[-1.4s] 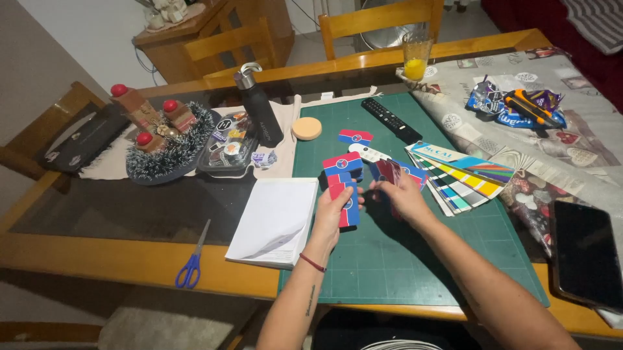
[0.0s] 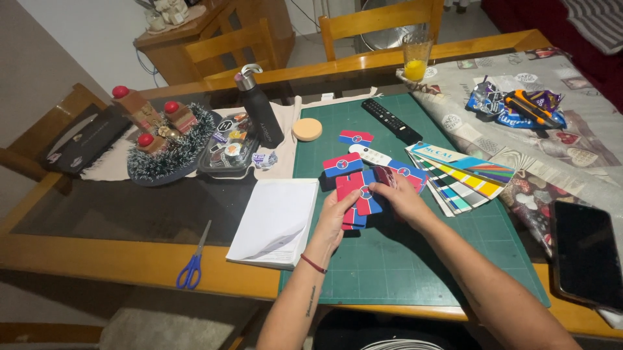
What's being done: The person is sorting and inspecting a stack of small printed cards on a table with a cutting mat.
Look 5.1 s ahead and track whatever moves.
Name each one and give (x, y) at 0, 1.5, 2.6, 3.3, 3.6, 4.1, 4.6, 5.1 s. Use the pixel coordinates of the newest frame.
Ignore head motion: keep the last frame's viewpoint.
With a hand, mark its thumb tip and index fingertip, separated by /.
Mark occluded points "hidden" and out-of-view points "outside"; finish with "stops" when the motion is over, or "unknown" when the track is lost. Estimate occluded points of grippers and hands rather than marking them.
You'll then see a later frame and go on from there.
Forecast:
left hand: (360, 191)/(358, 187) (369, 199)/(361, 191) (365, 193)/(356, 181) (350, 186)/(352, 182) (351, 188)/(356, 183) (363, 195)/(358, 187) (357, 189)/(352, 184) (344, 186)/(349, 184)
right hand: (358, 185)/(368, 190) (360, 191)/(364, 181) (357, 186)/(367, 170) (375, 178)/(377, 178) (374, 179)/(375, 172) (354, 190)/(362, 178) (363, 186)/(369, 173) (363, 181)/(365, 182)

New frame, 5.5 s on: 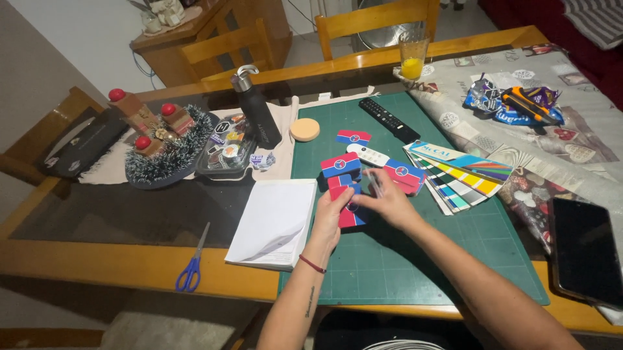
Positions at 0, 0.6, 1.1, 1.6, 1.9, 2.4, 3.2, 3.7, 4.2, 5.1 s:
stack of red and blue cards: (375, 183) (377, 183) (387, 178) (373, 184) (377, 180) (379, 179) (382, 178) (381, 178) (371, 185) (377, 184)
right hand: (346, 201)/(360, 173) (348, 190)/(356, 180) (366, 182)/(368, 178) (348, 205)/(361, 169) (351, 197)/(362, 170) (353, 194)/(363, 171) (357, 190)/(362, 182) (360, 181)/(364, 184) (347, 207)/(361, 168) (349, 191)/(354, 190)

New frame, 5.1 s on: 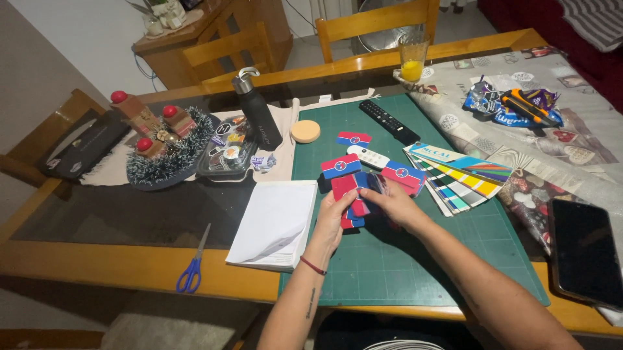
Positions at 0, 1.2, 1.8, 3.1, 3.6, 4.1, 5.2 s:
stack of red and blue cards: (378, 186) (384, 179) (384, 177) (380, 178) (376, 183) (377, 182) (386, 174)
left hand: (356, 189)/(354, 183) (347, 189)/(347, 186) (352, 192)/(349, 187) (349, 187)/(346, 185) (351, 188)/(350, 187) (355, 192)/(351, 184) (343, 189)/(348, 183)
right hand: (350, 192)/(355, 191) (363, 189)/(367, 179) (362, 184)/(368, 172) (363, 190)/(369, 175) (350, 199)/(361, 171) (351, 193)/(361, 176) (370, 191)/(374, 173)

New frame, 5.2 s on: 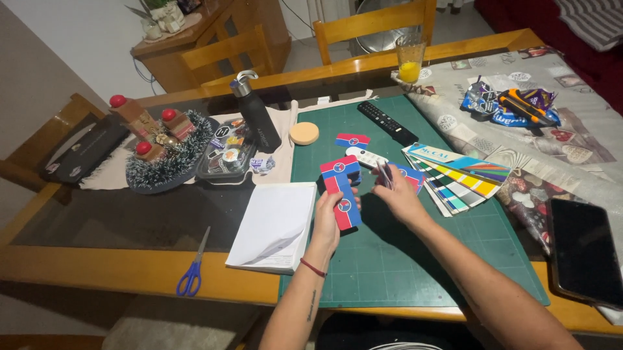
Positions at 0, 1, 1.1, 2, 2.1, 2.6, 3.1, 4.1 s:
stack of red and blue cards: (385, 175) (386, 176) (384, 177) (378, 184) (375, 186) (380, 204) (365, 220) (375, 188)
left hand: (342, 190)/(347, 184) (355, 193)/(352, 185) (354, 193)/(350, 183) (346, 191)/(343, 190) (347, 190)/(344, 189) (346, 191)/(344, 190) (346, 190)/(343, 189) (353, 194)/(357, 188)
right hand: (369, 191)/(372, 174) (369, 189)/(370, 173) (362, 187)/(368, 173) (365, 197)/(367, 176) (363, 200)/(366, 181) (376, 222)/(374, 220) (364, 238)/(371, 235) (370, 206)/(360, 190)

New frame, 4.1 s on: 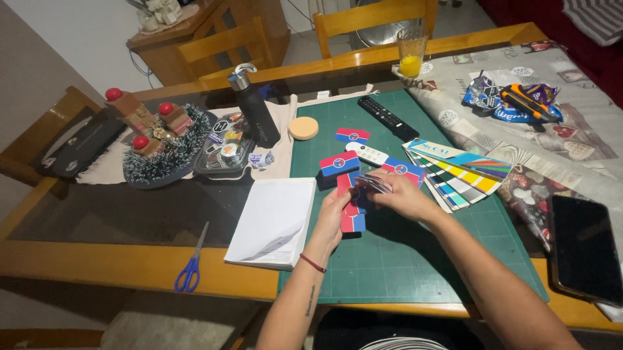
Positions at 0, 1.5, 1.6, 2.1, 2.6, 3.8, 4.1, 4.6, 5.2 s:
stack of red and blue cards: (350, 203) (340, 204) (340, 204) (337, 202) (346, 202) (348, 203) (352, 204) (347, 204) (343, 203)
stack of red and blue cards: (374, 184) (387, 174) (384, 172) (366, 184) (372, 179) (376, 175) (377, 176) (371, 182) (372, 182)
left hand: (352, 190)/(356, 184) (345, 187)/(343, 185) (344, 186)/(343, 185) (339, 188)/(339, 184) (351, 190)/(347, 184) (356, 190)/(346, 178) (358, 193)/(352, 180) (358, 192)/(350, 179) (352, 190)/(345, 178)
right hand: (369, 202)/(359, 186) (375, 183)/(372, 175) (373, 191)/(375, 164) (362, 202)/(363, 182) (355, 184)/(364, 177) (361, 187)/(365, 171) (365, 184)/(370, 171) (368, 189)/(366, 172) (367, 191)/(366, 173)

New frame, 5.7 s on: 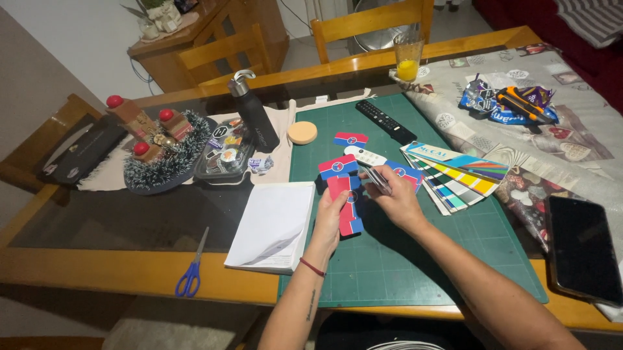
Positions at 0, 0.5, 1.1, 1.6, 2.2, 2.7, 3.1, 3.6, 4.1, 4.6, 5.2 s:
stack of red and blue cards: (344, 206) (347, 207) (340, 205) (341, 206) (344, 208) (346, 208) (351, 212) (338, 207) (327, 205) (334, 203) (344, 209)
stack of red and blue cards: (377, 181) (375, 180) (380, 177) (386, 174) (377, 178) (388, 172) (375, 184) (371, 186) (355, 201) (364, 192) (376, 181)
left hand: (346, 192)/(345, 182) (351, 194)/(348, 183) (351, 192)/(340, 180) (341, 191)/(345, 184) (352, 195)/(345, 188) (356, 194)/(348, 185) (362, 200)/(354, 187) (344, 192)/(334, 182) (331, 188)/(321, 181) (333, 188)/(329, 180) (353, 192)/(344, 184)
right hand: (363, 186)/(362, 175) (364, 194)/(365, 178) (363, 182)/(371, 173) (373, 182)/(374, 169) (361, 191)/(366, 174) (372, 182)/(376, 166) (359, 191)/(365, 174) (356, 202)/(362, 178) (352, 220)/(347, 198) (361, 209)/(357, 184) (353, 187)/(359, 174)

